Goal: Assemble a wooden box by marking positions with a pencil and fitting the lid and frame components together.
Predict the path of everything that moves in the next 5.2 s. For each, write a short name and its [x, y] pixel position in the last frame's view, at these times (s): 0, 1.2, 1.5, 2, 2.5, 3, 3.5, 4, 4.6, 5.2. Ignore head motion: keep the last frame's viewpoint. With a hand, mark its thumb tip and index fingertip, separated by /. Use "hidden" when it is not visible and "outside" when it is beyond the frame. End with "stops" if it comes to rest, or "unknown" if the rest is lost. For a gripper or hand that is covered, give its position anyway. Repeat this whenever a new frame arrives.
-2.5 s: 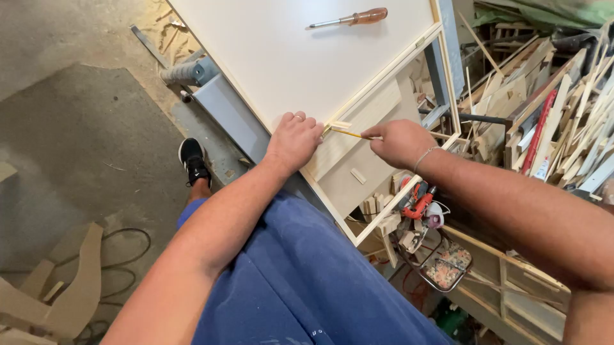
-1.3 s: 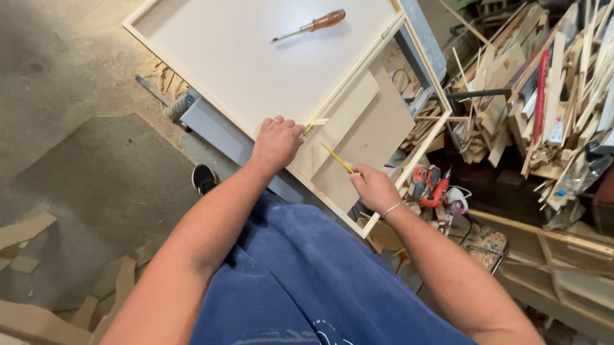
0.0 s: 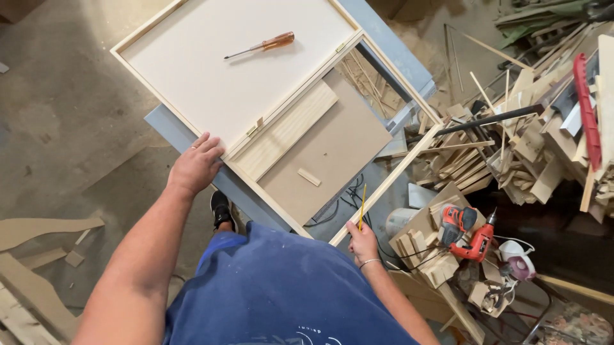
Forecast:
yellow screwdriver: [363, 209] [373, 205] [371, 204] [373, 207] [366, 207] [364, 207] [376, 210] [403, 155] [278, 138] [284, 193]
hinged wooden lid frame: [389, 182] [391, 181] [391, 181] [389, 182] [381, 187] [378, 187] [388, 187] [408, 129] outside [145, 5]
left hand: [221, 165]/[223, 151] [227, 164]/[224, 154] [226, 165]/[224, 154] [225, 164]/[225, 151] [265, 131]/[260, 124] [261, 117]/[254, 121] [214, 162]/[216, 158] [242, 208]/[249, 184] [180, 114]/[176, 109] [167, 108]/[160, 119]
right hand: [349, 222]/[351, 226] [360, 219]/[363, 226] [360, 218]/[362, 226] [360, 220]/[362, 224] [354, 219]/[355, 224] [349, 219]/[352, 222] [359, 221]/[360, 228] [375, 178]/[369, 177] [263, 159]/[263, 158] [274, 207]/[271, 213]

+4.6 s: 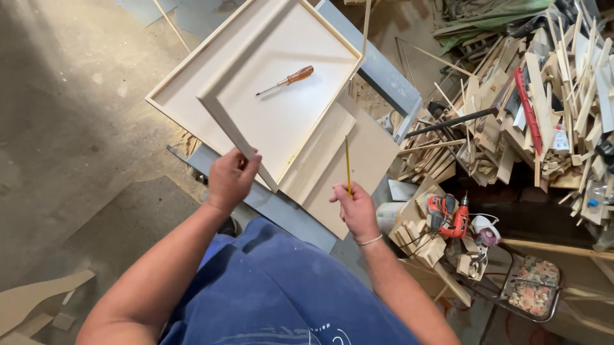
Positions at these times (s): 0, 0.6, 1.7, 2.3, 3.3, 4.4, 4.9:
yellow screwdriver: [348, 169] [339, 212] [326, 209] [332, 220] [325, 220] [325, 207] [326, 207]
hinged wooden lid frame: [249, 43] [189, 56] [191, 59] [209, 43] [222, 37] [202, 53] [195, 61]
small wooden spacer strip: hidden hidden [171, 127] [162, 77] stops
left hand: [261, 159]/[255, 155] [208, 148]/[200, 159] [184, 122]/[175, 131] [160, 85]/[162, 94] [168, 81]/[162, 90] [160, 82]/[155, 87] [167, 82]/[157, 87]
right hand: [338, 188]/[335, 188] [334, 227]/[331, 232] [322, 225]/[320, 228] [327, 234]/[327, 242] [322, 235]/[320, 241] [324, 223]/[335, 235] [324, 223]/[337, 234]

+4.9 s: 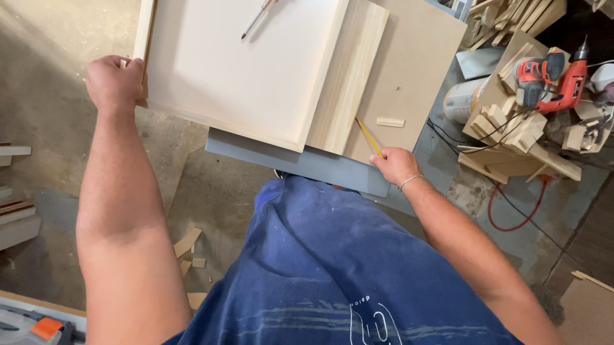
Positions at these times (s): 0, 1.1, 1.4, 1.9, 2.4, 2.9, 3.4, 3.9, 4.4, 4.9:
hinged wooden lid frame: [146, 21] [145, 18] [145, 16] [145, 16] [145, 16] [144, 16] [145, 17] [144, 26] [129, 26] [108, 19]
small wooden spacer strip: [124, 63] [122, 62] [122, 62] [121, 62] [122, 62] [121, 62] [121, 61] [126, 61] [107, 55] [223, 108]
left hand: [135, 65]/[125, 81] [136, 58]/[123, 79] [136, 59]/[125, 79] [133, 60]/[133, 64] [136, 60]/[124, 79] [136, 58]/[133, 75] [135, 59]/[123, 76] [135, 59]/[124, 77] [125, 55]/[118, 71] [110, 69]/[103, 72]

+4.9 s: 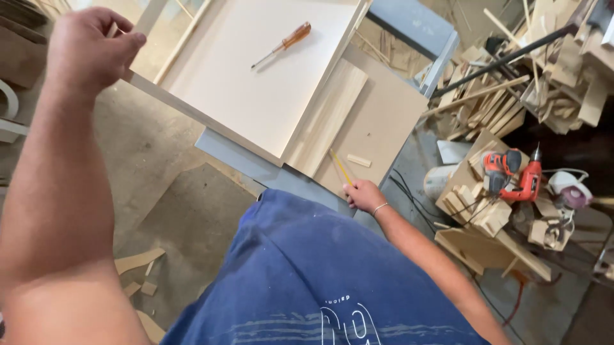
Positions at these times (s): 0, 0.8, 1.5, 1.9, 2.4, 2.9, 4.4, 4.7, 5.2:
yellow screwdriver: [342, 170] [444, 182] [407, 200] [428, 194] [361, 173] [331, 178] [305, 150] [308, 153] [318, 119]
hinged wooden lid frame: [153, 11] [492, 95] [432, 149] [430, 142] stops
small wooden spacer strip: [217, 104] [393, 227] [293, 183] [259, 130] [245, 116] [254, 121] stops
left hand: [141, 40]/[135, 40] [412, 240]/[402, 219] [303, 190]/[298, 185] [256, 134]/[256, 128] [275, 135]/[265, 127] [292, 148]/[280, 147] [287, 146]/[278, 147] [286, 145]/[278, 146] [297, 144]/[289, 133]
right hand: [345, 187]/[348, 197] [458, 183]/[418, 175] [402, 203]/[393, 208] [419, 210]/[423, 203] [364, 191]/[362, 184] [339, 194]/[339, 186] [315, 163]/[310, 155] [317, 165]/[317, 151] [329, 120]/[332, 118]

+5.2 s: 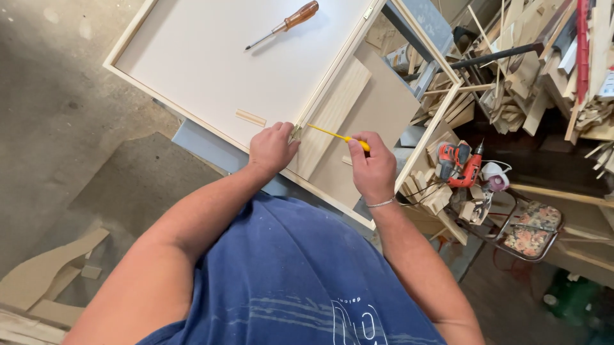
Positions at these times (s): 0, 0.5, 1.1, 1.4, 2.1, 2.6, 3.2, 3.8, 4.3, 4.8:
yellow screwdriver: [340, 137] [329, 133] [320, 127] [315, 127] [315, 125] stops
right hand: [353, 141]/[355, 138] [343, 132]/[343, 131] [323, 121]/[336, 128] [326, 127]/[329, 131] [328, 125]/[328, 124] [323, 118]/[337, 120] [330, 115]/[342, 115] [328, 117]/[340, 118] [331, 126]/[333, 114] [333, 117]/[341, 116]

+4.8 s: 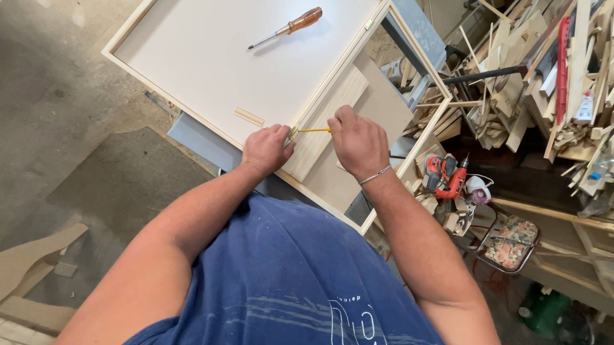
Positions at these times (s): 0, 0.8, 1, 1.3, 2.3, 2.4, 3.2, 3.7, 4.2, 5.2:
yellow screwdriver: [319, 129] [318, 130] [316, 132] [324, 137] [345, 191] [346, 191] [352, 192] [354, 199] [348, 182] [349, 165]
tiny hinge screw: hidden hidden hidden hidden [300, 180] [303, 181] [303, 186] [301, 193] [307, 173] [309, 154]
left hand: [295, 145]/[285, 137] [294, 143]/[289, 132] [295, 139]/[294, 132] [297, 133]/[295, 132] [296, 173]/[295, 169] [301, 176]/[298, 172] [299, 189]/[297, 184] [298, 196]/[298, 190] [305, 183]/[302, 164] [290, 150]/[280, 145]
right hand: [332, 122]/[340, 122] [331, 133]/[330, 125] [327, 129]/[334, 128] [333, 141]/[334, 137] [372, 194]/[366, 192] [372, 192]/[366, 190] [376, 193]/[371, 190] [377, 200]/[373, 196] [378, 183]/[374, 183] [381, 171]/[378, 169]

